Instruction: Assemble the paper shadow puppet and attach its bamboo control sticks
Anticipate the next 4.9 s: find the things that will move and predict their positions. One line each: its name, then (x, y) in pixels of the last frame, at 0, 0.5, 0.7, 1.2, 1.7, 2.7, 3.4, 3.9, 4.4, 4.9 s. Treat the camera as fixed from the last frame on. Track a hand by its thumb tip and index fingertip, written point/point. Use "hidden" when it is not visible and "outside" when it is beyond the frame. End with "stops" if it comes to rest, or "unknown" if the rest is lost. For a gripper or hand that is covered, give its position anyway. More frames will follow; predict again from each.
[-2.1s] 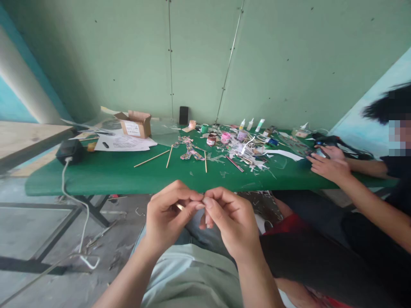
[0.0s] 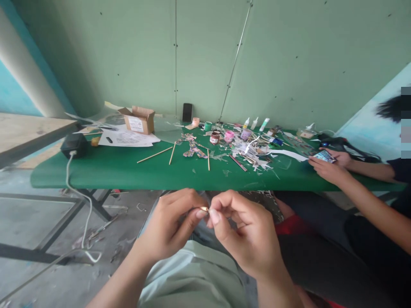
bamboo stick: (200, 208) (203, 211) (198, 205) (195, 176) (196, 152) (193, 123) (194, 123) (187, 125) (189, 130) (190, 129)
left hand: (204, 210)/(205, 221) (208, 214)/(208, 224) (207, 211)/(212, 210) (213, 177)/(209, 183) (204, 150)/(201, 160) (205, 121)/(199, 132) (201, 125)/(201, 122) (196, 126)/(194, 129) (196, 131)/(195, 133) (196, 129)/(197, 131)
right hand: (211, 211)/(213, 222) (213, 213)/(217, 224) (213, 211)/(215, 223) (210, 174)/(211, 184) (204, 153)/(200, 155) (211, 129)/(208, 132) (202, 118)/(203, 124) (195, 124)/(195, 129) (195, 127)/(196, 133) (197, 126)/(197, 132)

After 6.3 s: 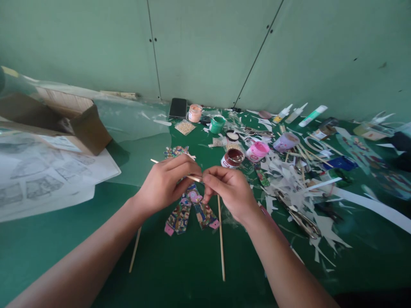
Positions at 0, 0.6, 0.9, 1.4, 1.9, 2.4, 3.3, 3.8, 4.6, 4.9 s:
bamboo stick: (182, 174) (185, 174) (187, 174) (187, 175) (186, 179) (187, 181) (186, 179) (179, 176) (177, 172) (176, 172)
left hand: (195, 174)/(199, 178) (197, 177)/(201, 179) (199, 177)/(200, 180) (198, 177)/(198, 178) (202, 183)/(202, 189) (202, 182)/(204, 187) (205, 183)/(207, 185) (203, 177)/(205, 175) stops
right hand: (202, 175)/(203, 183) (201, 177)/(204, 185) (202, 178)/(205, 185) (203, 177)/(207, 185) (210, 179)/(212, 187) (210, 180)/(214, 186) (214, 180)/(213, 186) (214, 175)/(213, 181) stops

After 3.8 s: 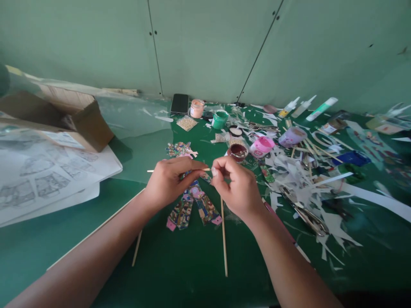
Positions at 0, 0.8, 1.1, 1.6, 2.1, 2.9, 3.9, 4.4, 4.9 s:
right hand: (216, 169)/(215, 175) (213, 168)/(213, 173) (213, 169)/(213, 174) (210, 168)/(212, 173) (208, 169)/(209, 173) (208, 170)/(209, 174) (208, 170)/(207, 174) (207, 168)/(208, 172) (206, 167)/(208, 172)

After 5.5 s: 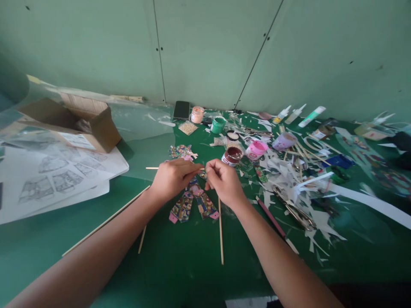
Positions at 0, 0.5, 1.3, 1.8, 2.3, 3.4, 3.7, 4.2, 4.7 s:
bamboo stick: (176, 169) (176, 169) (177, 166) (176, 164) (177, 166) (173, 168) (174, 172) (175, 171) (190, 170)
bamboo stick: (221, 227) (221, 227) (221, 227) (221, 227) (221, 227) (221, 227) (219, 217) stops
left hand: (200, 170)/(203, 168) (200, 170)/(203, 169) (199, 168)/(200, 170) (198, 166)/(200, 165) (200, 169)/(201, 169) (195, 165)/(197, 164) (197, 171)/(198, 172) (197, 171)/(199, 172) (208, 176)/(205, 171)
right hand: (206, 167)/(206, 173) (206, 168)/(206, 173) (204, 169)/(206, 174) (207, 164)/(206, 169) (205, 167)/(207, 173) (210, 181)/(210, 184) (213, 180)/(211, 182) (210, 178)/(209, 181) (203, 171)/(210, 165)

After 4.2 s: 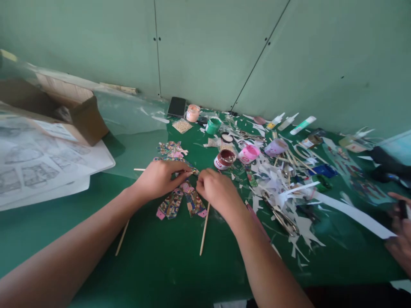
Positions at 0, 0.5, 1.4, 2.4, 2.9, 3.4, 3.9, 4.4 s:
bamboo stick: (164, 171) (179, 171) (173, 171) (176, 169) (173, 168) (171, 170) stops
left hand: (187, 173)/(189, 174) (198, 179)/(196, 173) (195, 178)/(192, 179) (191, 172)/(191, 173) (189, 169)/(191, 172) (191, 171)/(192, 174) (192, 173)/(192, 177) (193, 174)/(195, 174)
right hand: (201, 180)/(199, 183) (193, 173)/(201, 167) (190, 176)/(192, 183) (194, 171)/(193, 176) (194, 170)/(193, 177) (200, 168)/(199, 175) stops

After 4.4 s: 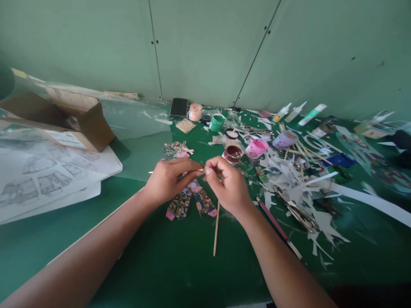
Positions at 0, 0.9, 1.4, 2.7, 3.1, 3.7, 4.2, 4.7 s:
bamboo stick: (177, 171) (176, 168) (179, 168) (185, 168) (185, 170) (179, 171) (180, 171) (178, 168)

